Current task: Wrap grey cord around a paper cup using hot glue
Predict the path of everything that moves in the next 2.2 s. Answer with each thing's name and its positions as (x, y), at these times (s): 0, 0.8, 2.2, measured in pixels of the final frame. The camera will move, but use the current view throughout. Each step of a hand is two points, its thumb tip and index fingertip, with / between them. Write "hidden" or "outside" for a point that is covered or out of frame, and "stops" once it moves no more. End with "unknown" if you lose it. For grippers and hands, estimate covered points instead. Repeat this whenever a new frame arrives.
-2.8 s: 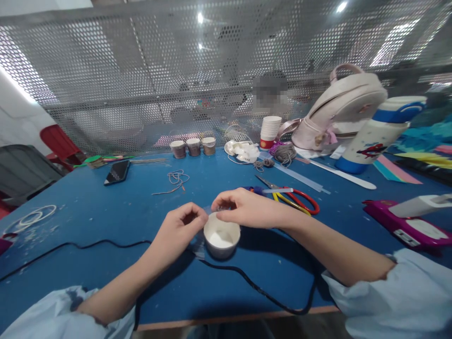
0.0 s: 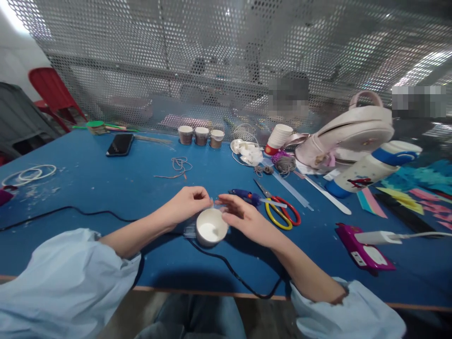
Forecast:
left hand: (213, 203)/(208, 207) (205, 212)/(201, 212) (206, 214)/(205, 216)
right hand: (222, 216)/(218, 198) (223, 213)/(222, 215) (219, 214)/(220, 218)

